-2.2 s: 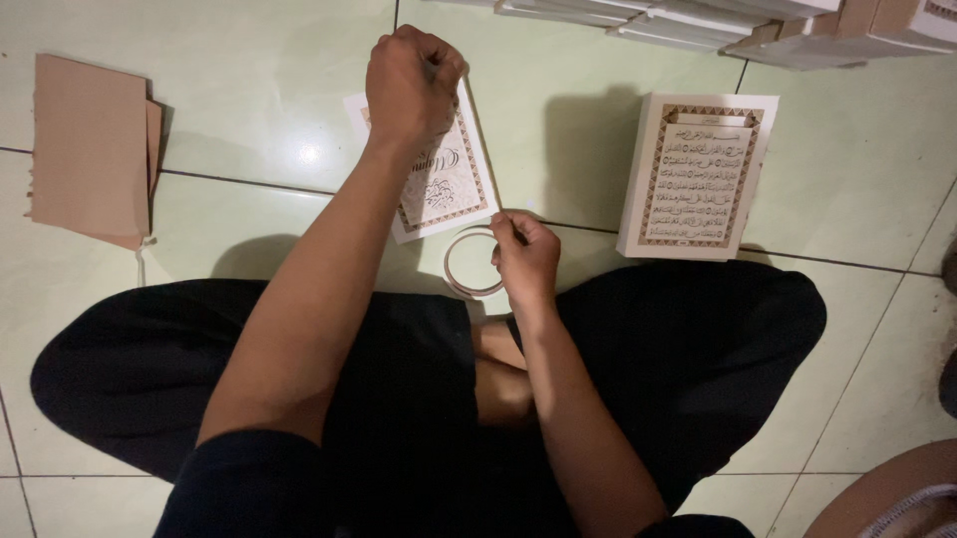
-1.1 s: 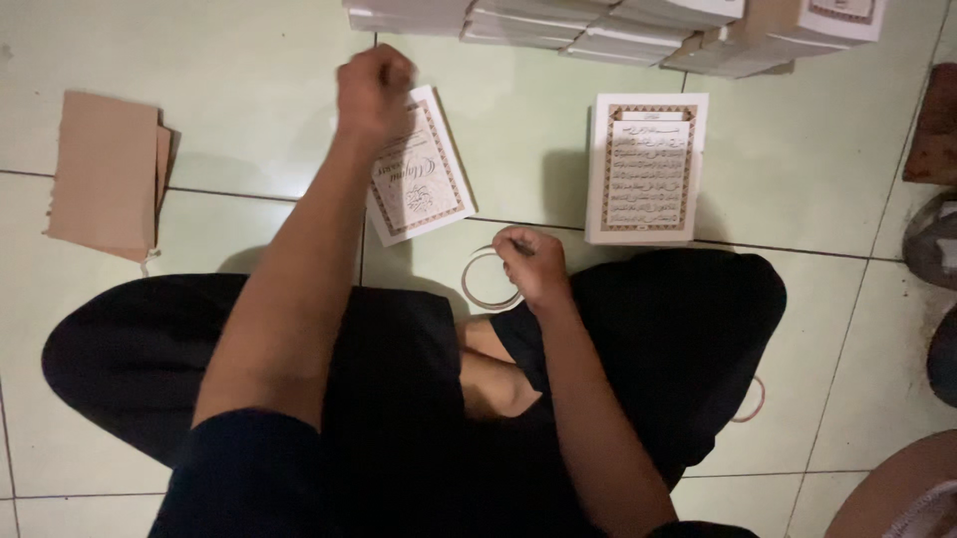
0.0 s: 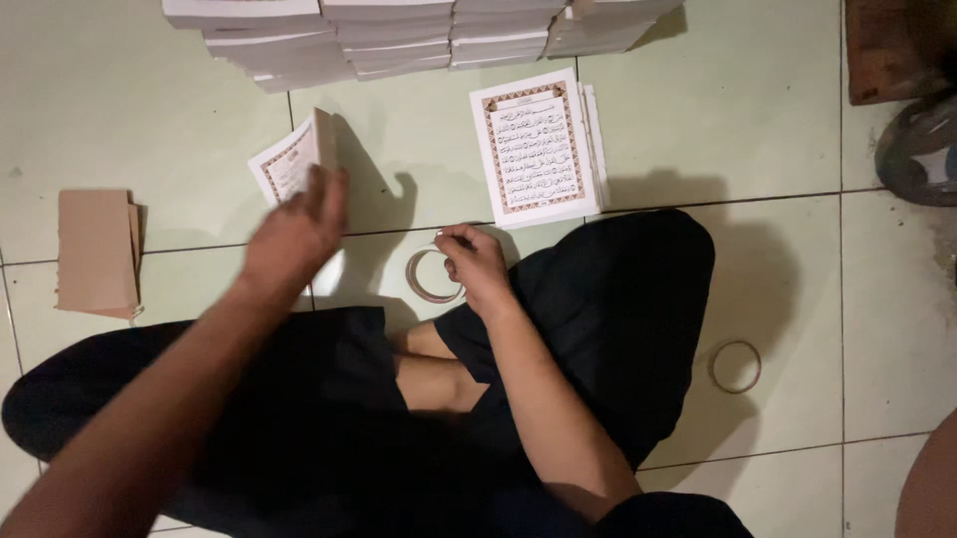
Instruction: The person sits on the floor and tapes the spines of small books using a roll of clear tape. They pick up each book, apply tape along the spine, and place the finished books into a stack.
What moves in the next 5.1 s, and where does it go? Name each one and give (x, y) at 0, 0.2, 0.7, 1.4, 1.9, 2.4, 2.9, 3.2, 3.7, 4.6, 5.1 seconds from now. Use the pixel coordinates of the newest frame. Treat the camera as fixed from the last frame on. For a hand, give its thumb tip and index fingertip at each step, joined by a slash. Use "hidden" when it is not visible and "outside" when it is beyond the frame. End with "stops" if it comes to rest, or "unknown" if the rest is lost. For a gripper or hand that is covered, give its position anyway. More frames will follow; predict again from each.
roll of white tape: (435, 275) (433, 276) (429, 385) (686, 142) (616, 141) (449, 149) (501, 200) (473, 295) (423, 325) (450, 301) (461, 293)
small white book with ornate border: (302, 176) (310, 176) (535, 128) (534, 143) (520, 148) (358, 204) (362, 202) stops
stack of small white books: (543, 151) (543, 151) (543, 151) (543, 151) (536, 159) (391, 200) stops
left hand: (342, 235)/(340, 188) (289, 162)/(284, 120) (592, 36)/(606, 52) (490, 120)/(470, 98) (507, 157)/(511, 158) (355, 225)/(373, 219) (357, 224)/(379, 216) (274, 245)/(249, 229) (400, 322)/(391, 290) (350, 161)/(349, 156) (374, 120)/(368, 117)
right hand: (439, 248)/(440, 243) (436, 251)/(437, 249) (444, 382)/(422, 359) (679, 84)/(678, 102) (576, 117)/(608, 127) (406, 168)/(451, 149) (475, 194)/(488, 165) (454, 306)/(458, 261) (401, 354)/(389, 299) (452, 281)/(450, 275) (464, 267)/(465, 272)

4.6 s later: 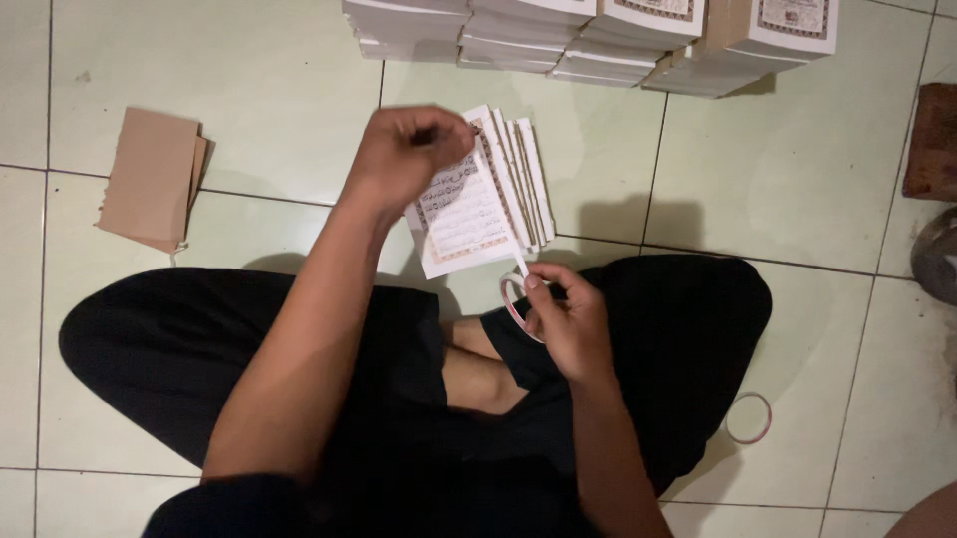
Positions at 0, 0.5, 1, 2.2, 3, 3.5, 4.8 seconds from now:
roll of white tape: (523, 306) (526, 299) (522, 308) (521, 301) (520, 292) (534, 280) (567, 295)
small white book with ornate border: (461, 200) (461, 200) (461, 200) (461, 200) (461, 200) (461, 200) (436, 202)
left hand: (475, 152)/(476, 148) (491, 114)/(487, 110) (496, 120)/(490, 111) (492, 119)/(490, 115) (494, 121)/(489, 120) (494, 123)/(491, 119) (472, 290)/(494, 267)
right hand: (532, 289)/(527, 281) (535, 275)/(534, 280) (538, 279)/(535, 289) (533, 277)/(549, 295) (532, 265)/(542, 282) (543, 264)/(546, 278) (627, 286)/(625, 300)

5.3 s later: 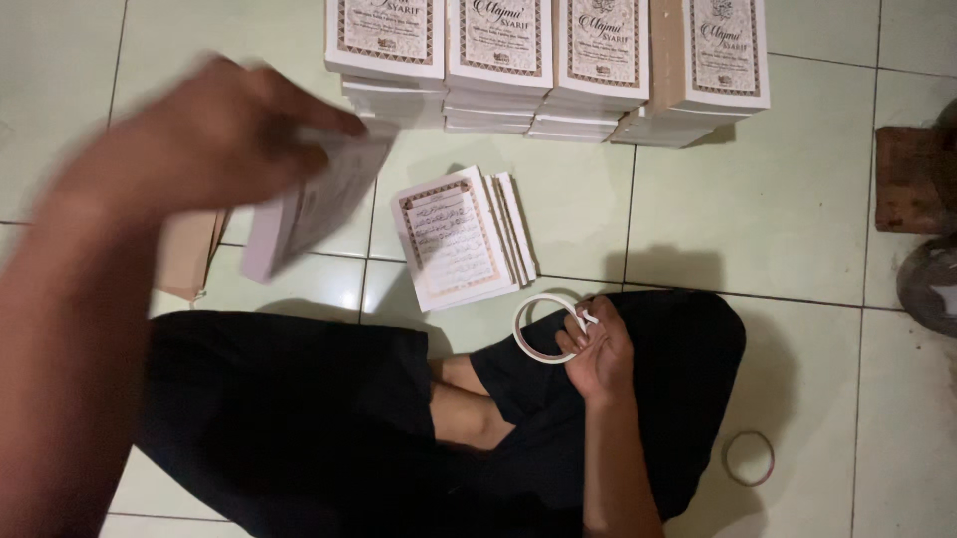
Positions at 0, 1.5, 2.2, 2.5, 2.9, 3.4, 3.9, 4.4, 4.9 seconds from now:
roll of white tape: (549, 329) (545, 321) (517, 320) (515, 321) (517, 327) (517, 335) (508, 341) (505, 331) (523, 307)
small white book with ornate border: (317, 202) (395, 42) (395, 69) (395, 69) (395, 69) hidden hidden hidden hidden
left hand: (304, 153)/(358, 128) (386, 79)/(331, 20) (509, 335)/(515, 308) (506, 339)/(510, 325) (490, 290)/(491, 286) (478, 168)/(479, 167) (480, 172)/(482, 171) (468, 173)/(480, 176) (472, 176)/(478, 181)
right hand: (599, 312)/(596, 326) (571, 324)/(576, 328) (501, 346)/(514, 344) (500, 350)/(510, 345) (502, 312)/(535, 290) (525, 304)/(521, 304) (522, 311)/(519, 315) (524, 315)/(523, 316) (546, 284)/(547, 292)

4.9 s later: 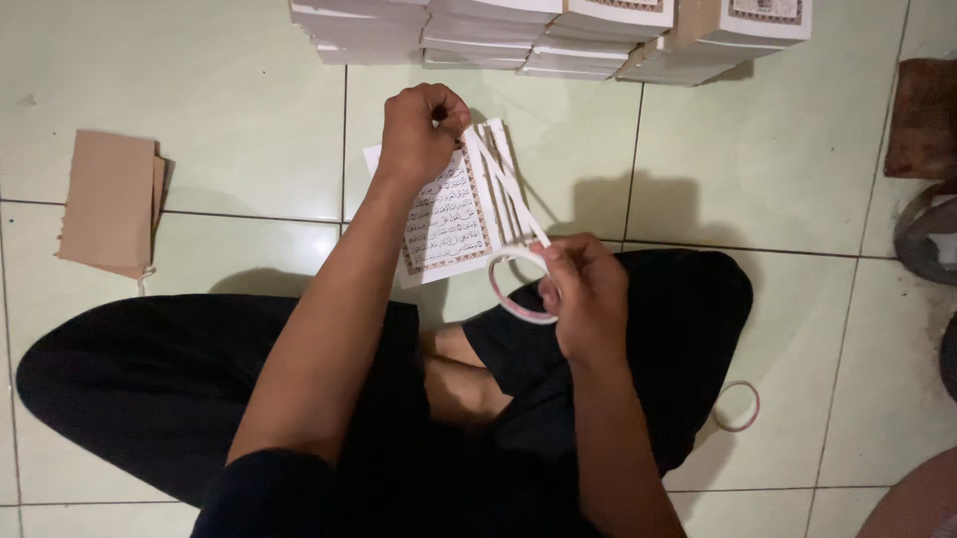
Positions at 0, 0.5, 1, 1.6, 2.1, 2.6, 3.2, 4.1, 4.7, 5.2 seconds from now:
roll of white tape: (525, 285) (539, 171) (492, 339) (485, 330) (484, 329) (485, 329) (486, 327) (484, 326) (481, 326) (482, 311)
left hand: (458, 127)/(465, 134) (461, 117)/(473, 116) (446, 131)/(469, 139) (446, 131)/(476, 136) (463, 130)/(473, 127) (457, 133)/(472, 139) (470, 127)/(472, 132) (472, 125)/(472, 134) (460, 126)/(471, 123) (502, 241)/(490, 153)
right hand: (550, 259)/(551, 269) (566, 122)/(560, 138) (504, 308)/(501, 312) (503, 299)/(500, 304) (503, 296)/(501, 304) (504, 298)/(502, 303) (509, 295)/(510, 304) (507, 295)/(508, 304) (504, 294)/(506, 305) (502, 276)/(509, 305)

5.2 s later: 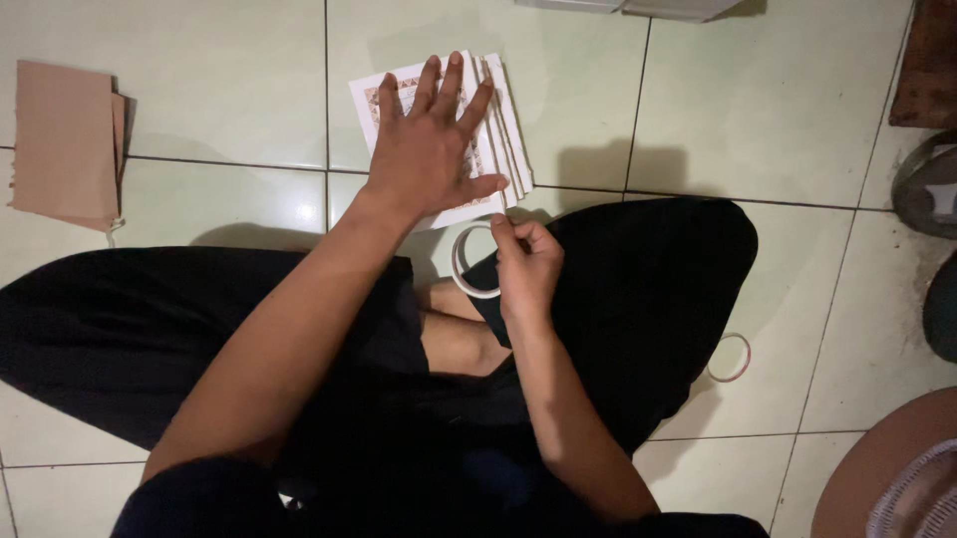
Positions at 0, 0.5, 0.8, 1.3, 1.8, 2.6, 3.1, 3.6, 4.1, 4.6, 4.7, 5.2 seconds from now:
roll of white tape: (481, 262) (485, 253) (486, 251) (540, 276) (567, 275) (561, 269) (560, 268) (559, 278) (501, 265) (509, 291) (509, 290) (503, 250)
small white book with ornate border: (426, 143) (426, 143) (426, 143) (426, 143) (422, 136) outside outside outside stops
left hand: (503, 186)/(489, 86) (508, 215)/(492, 89) (505, 215)/(490, 90) (491, 251)/(497, 163) (456, 204)/(471, 164) outside outside (617, 52)/outside (498, 271)/(493, 274) (477, 281)/(461, 287) (466, 274)/(459, 277) (491, 161)/(503, 165)
right hand: (502, 224)/(509, 255) (506, 226)/(515, 260) (509, 233)/(509, 239) (575, 265)/(598, 285) (605, 280)/(625, 289) (600, 274)/(613, 285) (602, 275)/(612, 284) (585, 284)/(589, 284) (489, 282)/(497, 268) (482, 295)/(483, 287) (486, 289)/(486, 277) (499, 218)/(507, 192)

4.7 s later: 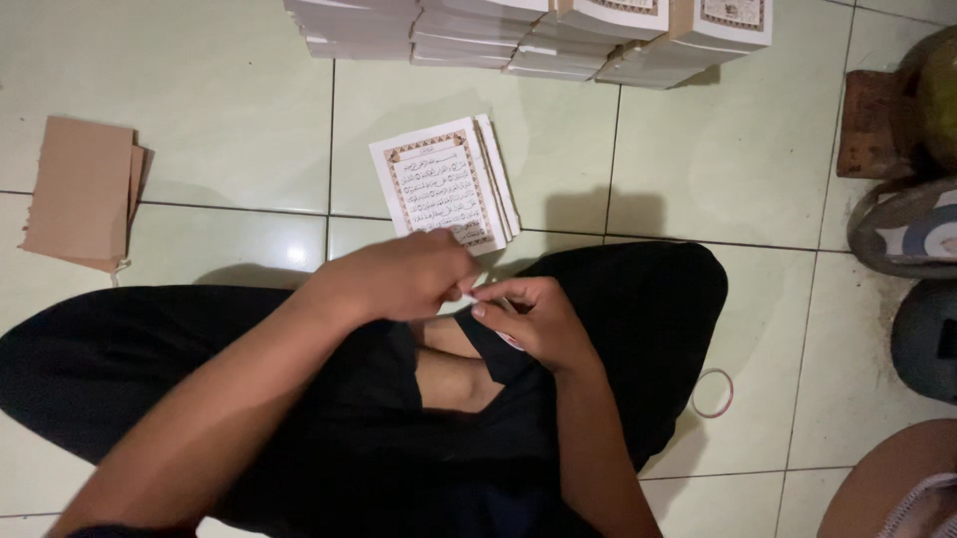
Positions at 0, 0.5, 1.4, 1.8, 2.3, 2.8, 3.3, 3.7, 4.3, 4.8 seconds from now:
roll of white tape: (499, 321) (494, 285) (489, 303) (490, 308) (489, 307) (489, 306) (489, 306) (486, 307) (485, 301) (489, 292)
left hand: (459, 305)/(453, 308) (482, 203)/(493, 207) (452, 114)/(479, 87) (455, 125)/(477, 86) (450, 123)/(476, 99) (455, 124)/(475, 102) (463, 123)/(480, 120) (464, 121)/(484, 122) (497, 232)/(478, 130) (502, 254)/(491, 171)
right hand: (477, 321)/(478, 309) (489, 255)/(496, 232) (511, 274)/(506, 276) (515, 277)/(511, 280) (513, 277)/(510, 282) (513, 276)/(509, 280) (513, 277)/(511, 282) (511, 276)/(505, 280) (505, 258)/(505, 281) (508, 268)/(514, 277)

